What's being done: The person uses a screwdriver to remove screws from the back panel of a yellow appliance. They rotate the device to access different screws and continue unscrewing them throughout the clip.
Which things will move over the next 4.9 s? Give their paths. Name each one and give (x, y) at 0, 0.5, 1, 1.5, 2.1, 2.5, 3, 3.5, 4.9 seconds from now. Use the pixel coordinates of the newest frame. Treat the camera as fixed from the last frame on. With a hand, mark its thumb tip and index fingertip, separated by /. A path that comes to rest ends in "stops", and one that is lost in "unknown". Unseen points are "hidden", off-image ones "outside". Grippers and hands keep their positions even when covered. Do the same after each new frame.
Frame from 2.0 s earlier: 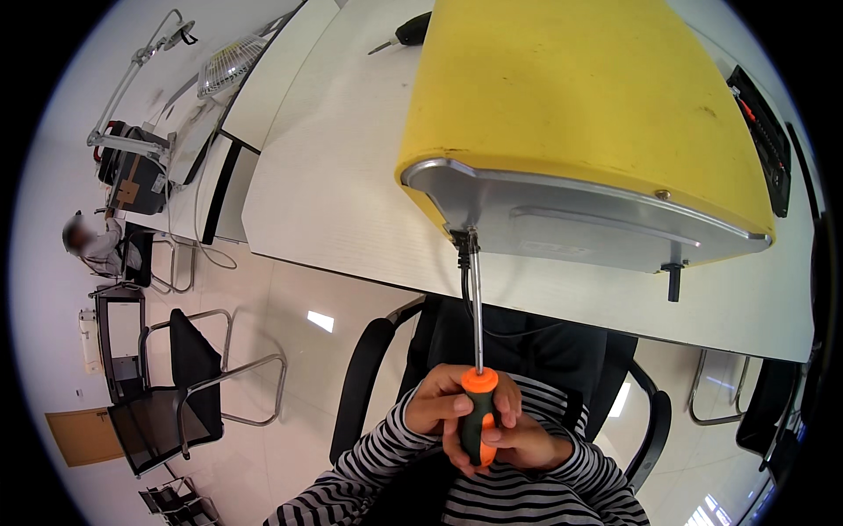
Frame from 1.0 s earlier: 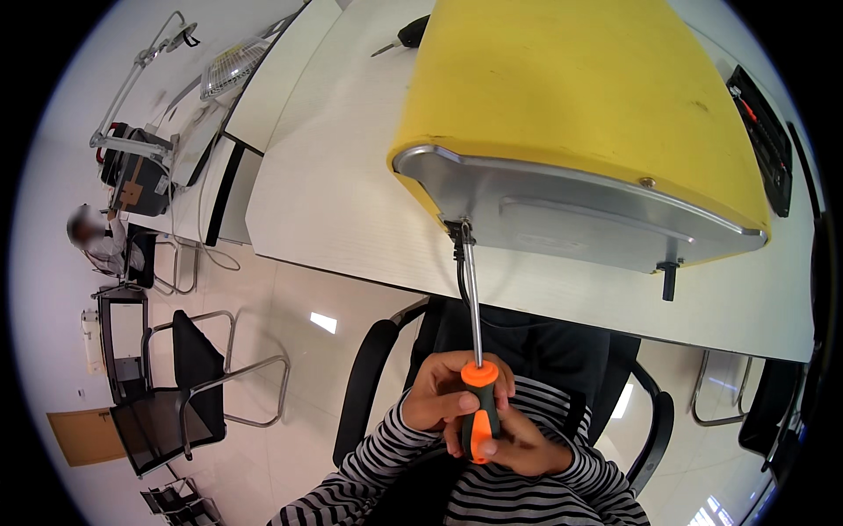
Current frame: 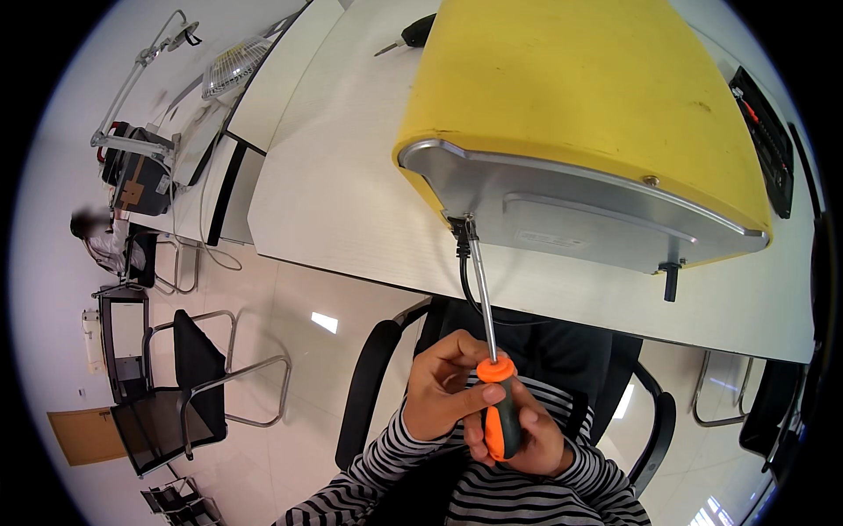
orange and dark green screwdriver: (497, 373) (493, 373) (480, 375) (469, 365) (462, 371) (471, 350) (470, 365) (484, 349) (577, 395)
yellow appliance with silver panel: (577, 129) (577, 129) (577, 129) (577, 129) (577, 129) (577, 129) (577, 129) (577, 129) (640, 139)
left hand: (500, 390)/(493, 362) (478, 382)/(508, 342) (465, 382)/(490, 358) (470, 383)/(480, 353) (433, 362)/(487, 387) (470, 364)/(474, 343) (456, 362)/(499, 367) (449, 262)/(411, 187) (560, 257)/(584, 116)
right hand: (521, 407)/(475, 385) (505, 408)/(472, 396) (495, 416)/(448, 434) (446, 405)/(439, 385) (466, 410)/(427, 421) (452, 389)/(445, 371) (462, 403)/(441, 403) (462, 385)/(463, 371) (578, 424)/(570, 401)

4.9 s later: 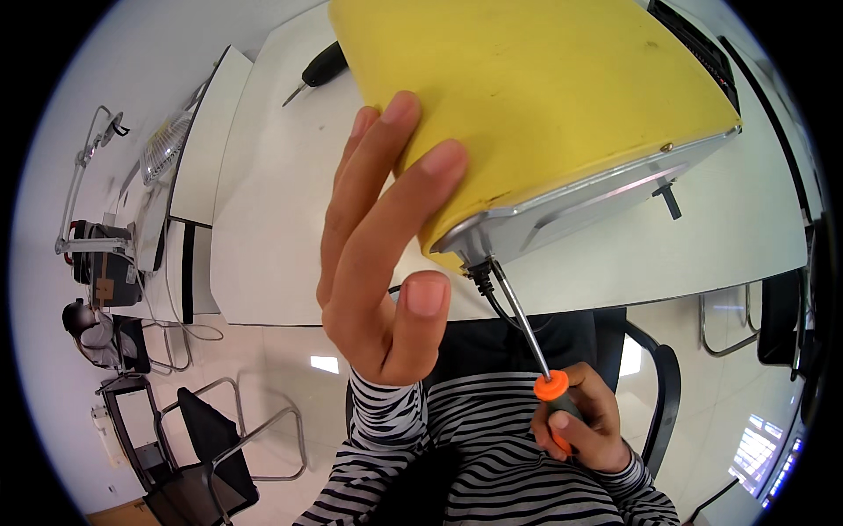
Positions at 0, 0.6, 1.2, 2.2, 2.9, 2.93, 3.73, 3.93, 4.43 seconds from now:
orange and dark green screwdriver: (551, 385) (562, 383) (510, 390) (518, 384) (515, 385) (515, 385) (513, 384) (515, 381) (521, 379)
yellow appliance with silver panel: (543, 112) (542, 114) (524, 141) stops
left hand: (431, 289)/(426, 130) (454, 299)/(442, 133) (425, 343)/(435, 304) (506, 382)/(512, 359) (502, 384)/(509, 362) (503, 384)/(509, 362) (502, 382)/(509, 361) (503, 381)/(510, 359) (529, 395)/(523, 359)
right hand: (559, 414)/(546, 393) (564, 398)/(583, 362) (522, 417)/(521, 386) (510, 408)/(500, 397) (506, 410)/(497, 394) (506, 410)/(497, 394) (506, 407)/(496, 392) (507, 406)/(496, 392) (527, 403)/(518, 383)

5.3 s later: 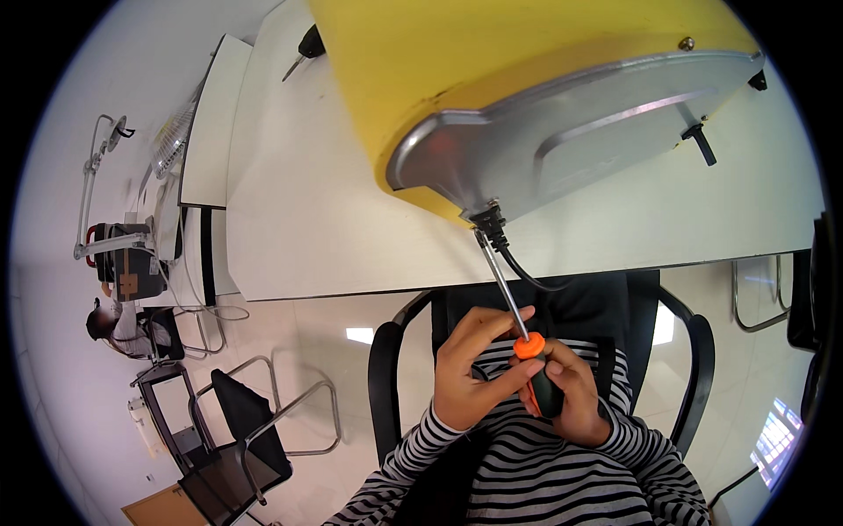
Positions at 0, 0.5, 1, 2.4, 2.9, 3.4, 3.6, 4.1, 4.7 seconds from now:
orange and dark green screwdriver: (529, 346) (527, 359) (520, 347) (515, 350) (516, 352) (516, 351) (516, 358) (515, 350) (522, 359)
left hand: (534, 361)/(525, 308) (510, 364)/(522, 309) (533, 365)/(523, 305) (500, 353)/(507, 299) (529, 360)/(526, 299) (514, 361)/(524, 297) (502, 365)/(531, 303) (516, 359)/(498, 297) (503, 361)/(519, 305)
right hand: (551, 362)/(520, 358) (543, 374)/(503, 392) (534, 365)/(504, 357) (527, 368)/(502, 355) (541, 361)/(495, 369) (544, 366)/(496, 352) (539, 373)/(496, 354) (527, 379)/(511, 355) (544, 369)/(518, 404)

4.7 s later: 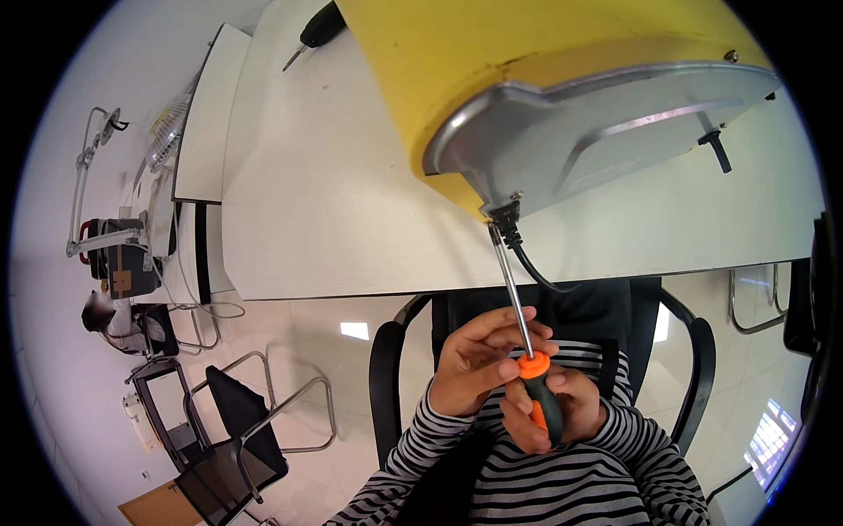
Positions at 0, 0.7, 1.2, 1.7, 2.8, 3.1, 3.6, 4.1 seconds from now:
left hand: (515, 366)/(531, 309) (518, 364)/(511, 310) (510, 370)/(529, 314) (534, 382)/(531, 328) (529, 377)/(511, 310) (525, 374)/(511, 307) (504, 365)/(521, 308) (535, 376)/(517, 303)
right hand: (555, 374)/(528, 409) (521, 379)/(501, 362) (556, 371)/(528, 423) (550, 369)/(514, 409) (545, 382)/(503, 376) (540, 384)/(505, 366) (540, 385)/(506, 346) (530, 386)/(504, 362)

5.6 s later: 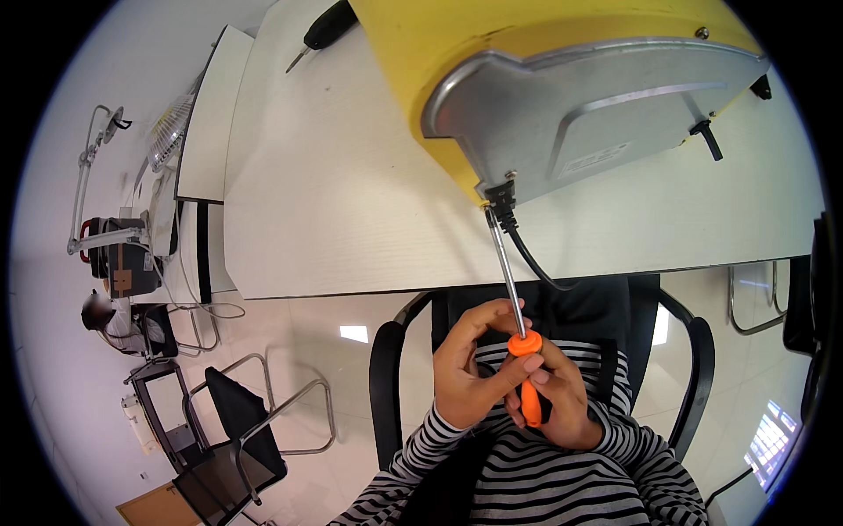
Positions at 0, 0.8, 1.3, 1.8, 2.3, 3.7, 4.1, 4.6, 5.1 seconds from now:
orange and dark green screwdriver: (524, 343) (524, 342) (528, 339) (536, 334) (552, 325) (607, 337) (626, 335) (606, 338) (626, 333)
yellow appliance with silver panel: (549, 71) (549, 71) (549, 71) (542, 59) (542, 61) (585, 82) (576, 70) (579, 80) (573, 80)
left hand: (531, 357)/(512, 298) (513, 348)/(512, 283) (337, 256)/(296, 197) outside outside outside outside outside outside
right hand: (535, 367)/(507, 352) (520, 375)/(505, 376) (524, 369)/(518, 365) (561, 346)/(512, 341) (568, 365)/(567, 317) (613, 364)/(614, 335) (629, 363)/(649, 335) (613, 366)/(600, 339) (627, 353)/(648, 325)

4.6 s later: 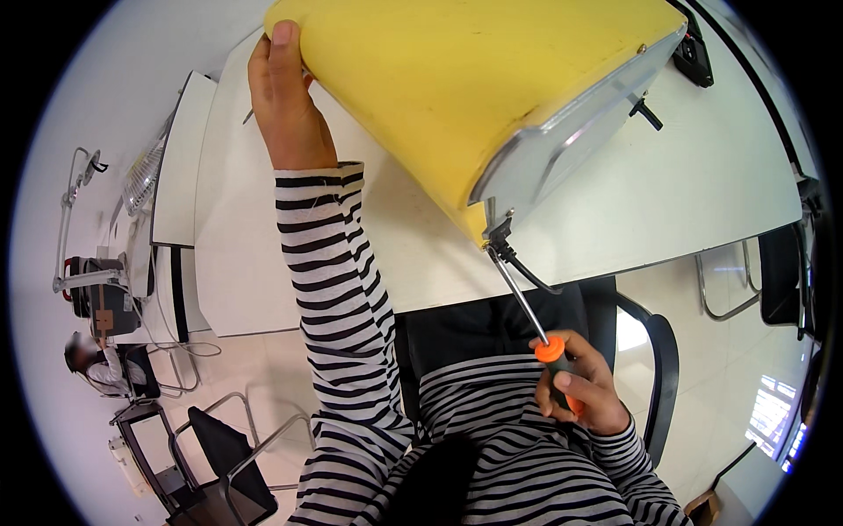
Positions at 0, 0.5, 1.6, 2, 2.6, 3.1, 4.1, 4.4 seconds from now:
orange and dark green screwdriver: (549, 348) (571, 341) (552, 344) (568, 339) (559, 346) (573, 339) stops
left hand: (278, 26)/(301, 21) (281, 37)/(305, 27) (275, 35)/(335, 22) (283, 43)/(300, 33) stops
right hand: (558, 376)/(544, 350) (575, 361)/(593, 330) (562, 373)/(559, 344) (567, 358)/(585, 333) (562, 377)/(569, 347) (579, 372)/(592, 335) (584, 362)/(602, 342) (575, 363)/(595, 343)

